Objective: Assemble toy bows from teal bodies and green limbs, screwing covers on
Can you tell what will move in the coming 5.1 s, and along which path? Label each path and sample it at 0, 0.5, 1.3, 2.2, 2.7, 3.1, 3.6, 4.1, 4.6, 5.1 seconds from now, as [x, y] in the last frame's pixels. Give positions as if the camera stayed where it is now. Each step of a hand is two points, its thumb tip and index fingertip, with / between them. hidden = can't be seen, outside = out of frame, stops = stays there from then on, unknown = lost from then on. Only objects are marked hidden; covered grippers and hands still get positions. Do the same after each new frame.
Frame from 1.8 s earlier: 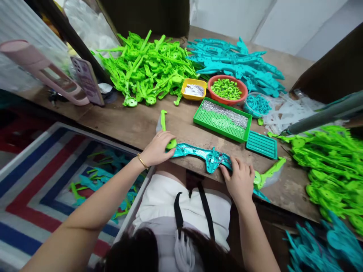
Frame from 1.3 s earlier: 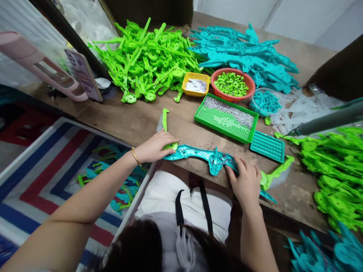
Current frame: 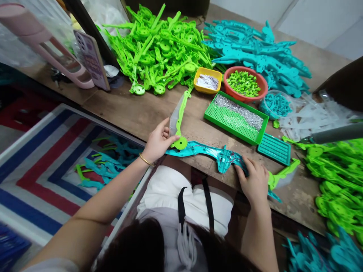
green bow limb with clear blade: [180, 119] [174, 126] [173, 130] [175, 119] stops
teal bow cover: [255, 58] [255, 58] [255, 57] [241, 44] [203, 60] [209, 46] [223, 64] [223, 67] [237, 82] [189, 144]
small green peg: hidden hidden hidden hidden hidden [252, 84] [204, 145] [199, 147] [205, 163] [224, 204]
left hand: [179, 138]/[169, 118] [176, 135]/[167, 123] [166, 133]/[166, 128] [168, 84]/[205, 102] [182, 125]/[189, 105] [193, 102]/[198, 95] [206, 114]/[210, 104] [208, 119]/[208, 107] [219, 132]/[216, 116] [135, 81]/[144, 86]
right hand: [237, 165]/[242, 157] [239, 165]/[242, 156] [254, 50]/[261, 49] [255, 61]/[243, 53] [234, 82]/[231, 81] [253, 82]/[247, 80] [207, 148]/[202, 143] [200, 149]/[195, 146] [225, 125]/[221, 118] [245, 80]/[241, 81]

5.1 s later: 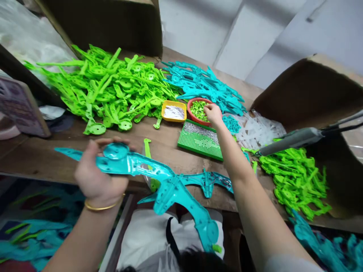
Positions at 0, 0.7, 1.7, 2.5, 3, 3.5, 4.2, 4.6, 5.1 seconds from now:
teal bow body with wiring: [207, 182] [207, 182] [207, 182] [207, 182] [207, 182] [207, 182] [181, 177] [180, 178] [198, 183]
teal bow cover: [170, 190] [198, 225] [208, 248] [185, 210] [148, 172] [202, 141] [205, 140] stops
small green peg: [217, 248] hidden hidden outside hidden hidden hidden hidden hidden
small green peg: hidden hidden [175, 185] [118, 178] hidden hidden hidden hidden hidden
left hand: [96, 138]/[110, 143] [150, 150]/[167, 159] [154, 163]/[178, 170] [73, 161]/[133, 153] [164, 176]/[167, 175] unknown
right hand: [205, 111]/[201, 110] [219, 108]/[217, 106] [175, 189]/[179, 183] [208, 220]/[189, 206] [201, 187]/[193, 177] [217, 154]/[217, 140] [183, 178]/[180, 178] [184, 177]/[183, 179] [210, 189]/[209, 174]

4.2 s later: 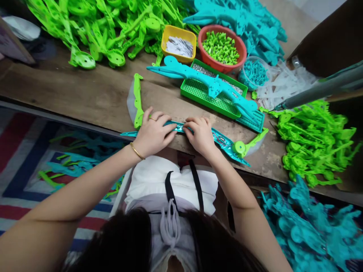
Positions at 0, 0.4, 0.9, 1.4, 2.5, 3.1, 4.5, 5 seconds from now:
teal bow body with wiring: [181, 128] [180, 128] [199, 136] [203, 140] [201, 134] [201, 134] [201, 139] [199, 136]
green bow limb with clear blade: [137, 100] [137, 100] [142, 93] [144, 102] [137, 101] [139, 99] stops
teal bow cover: [214, 86] [214, 86] [214, 86] [214, 86] [218, 82] [218, 126] [201, 136] [201, 136]
left hand: [176, 132]/[179, 129] [176, 134]/[178, 130] [155, 126]/[156, 113] [153, 135]/[157, 122] [134, 123]/[130, 118] [140, 122]/[139, 121] [134, 129]/[132, 134] [132, 130]/[134, 134]
right hand: [183, 128]/[181, 129] [185, 128]/[184, 130] [211, 143]/[213, 130] [214, 146]/[215, 134] [236, 103]/[243, 87] [238, 143]/[240, 128] [224, 149]/[226, 134] [224, 148]/[225, 133]

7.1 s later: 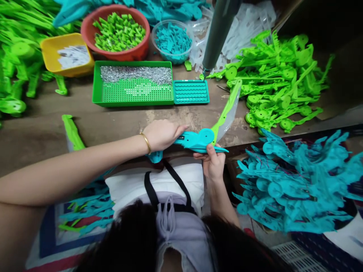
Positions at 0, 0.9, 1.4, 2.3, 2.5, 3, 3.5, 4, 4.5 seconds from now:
teal bow body with wiring: [156, 153] [166, 136] [169, 135] [159, 142] [155, 149] [165, 146] [167, 147] [163, 139] [159, 132]
green bow limb with clear blade: [73, 134] [63, 141] [76, 136] [76, 133] [75, 133] [64, 134] [63, 137] [60, 128] [61, 123]
green bow limb with clear blade: [228, 111] [220, 103] [194, 110] [167, 126] [163, 137] [203, 125] [214, 125] [214, 116] [202, 100]
teal bow cover: [156, 150] [161, 134] [163, 135] [152, 142] [149, 149] [162, 145] [166, 145] [162, 137] [159, 130]
left hand: [188, 126]/[175, 134] [145, 131]/[142, 141] [128, 140]/[128, 148] [123, 141]/[124, 148] [124, 144]/[122, 151] [126, 145]/[122, 153] [124, 145]/[121, 152] [115, 135]/[113, 142] [112, 124]/[115, 134]
right hand: [209, 144]/[206, 144] [158, 143]/[166, 147] [128, 160]/[135, 166] [77, 183]/[92, 185] [69, 184]/[85, 184] [163, 137]/[166, 136] [170, 134]/[173, 131] [167, 126]/[172, 125] [166, 74]/[169, 75]

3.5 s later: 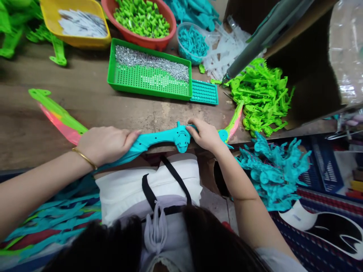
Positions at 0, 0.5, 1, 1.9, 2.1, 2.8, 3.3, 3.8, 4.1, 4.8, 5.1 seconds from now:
teal bow body with wiring: [181, 139] [180, 131] [177, 124] [177, 124] [177, 124] [177, 124] [177, 124] [184, 124] [190, 123] [170, 117] [165, 115]
green bow limb with clear blade: [58, 116] [57, 103] [61, 99] [61, 99] [61, 99] [61, 99] [61, 99] [74, 99] [121, 119] [121, 121] [117, 116]
green bow limb with clear blade: [234, 122] [235, 114] [228, 100] [228, 100] [228, 100] [228, 100] [228, 100] [229, 104] [230, 104] [221, 95] [218, 96]
teal bow cover: [181, 137] [180, 129] [177, 122] [177, 122] [177, 122] [177, 122] [177, 122] [184, 122] [190, 121] [170, 115] [165, 114]
small teal switch cap: hidden hidden hidden [196, 87] [199, 109] [197, 115] [197, 117] hidden hidden hidden hidden
grey electric screwdriver: [264, 36] [264, 36] [264, 36] [264, 36] [264, 36] [264, 36] [264, 36] [264, 36] outside [153, 15] [154, 8]
left hand: [139, 134]/[127, 142] [133, 121]/[121, 129] [126, 110]/[123, 122] [130, 109]/[122, 118] [130, 109]/[121, 116] [129, 110]/[121, 118] [129, 109]/[119, 120] [141, 112]/[133, 122] [117, 94]/[110, 92] [105, 88]/[104, 91] [105, 87]/[105, 92]
right hand: [187, 127]/[186, 125] [185, 119]/[185, 119] [195, 72]/[194, 73] [193, 91]/[195, 86] [197, 109]/[200, 107] [196, 121]/[192, 115] [196, 123]/[196, 119] [244, 58]/[243, 58] [191, 6]/outside [130, 14]/[141, 13] [133, 13]/[141, 12]

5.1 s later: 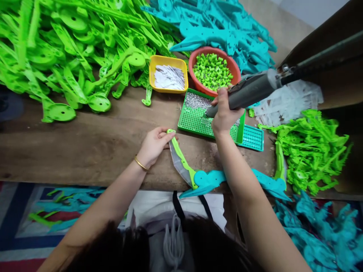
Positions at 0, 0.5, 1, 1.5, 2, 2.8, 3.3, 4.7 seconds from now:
teal bow body with wiring: [233, 180] [233, 180] [233, 180] [225, 173] [225, 168] [239, 174] [236, 174] [232, 169]
green bow limb with clear blade: [181, 159] [181, 160] [177, 162] [172, 146] [173, 138] stops
green bow limb with clear blade: [280, 162] [280, 162] [280, 162] [273, 159] [276, 159] [276, 162] [274, 161] [278, 162]
teal bow cover: [233, 178] [233, 178] [233, 178] [225, 171] [225, 166] [239, 172] [236, 172] [232, 168]
grey electric screwdriver: [245, 92] [259, 89] [192, 104] [254, 96] [246, 98] [249, 137] [208, 137] [249, 110]
left hand: [178, 134]/[172, 132] [179, 137]/[173, 133] [181, 137]/[174, 134] [171, 130]/[166, 123] [186, 149]/[173, 134] [187, 148]/[175, 138] [188, 149]/[176, 137] [191, 157]/[178, 142]
right hand: [222, 88]/[223, 81] [216, 86]/[221, 69] [174, 103]/[174, 92] [227, 86]/[230, 80] [227, 91]/[226, 86] [221, 113]/[228, 92] [177, 129]/[180, 127] [223, 97]/[226, 98]

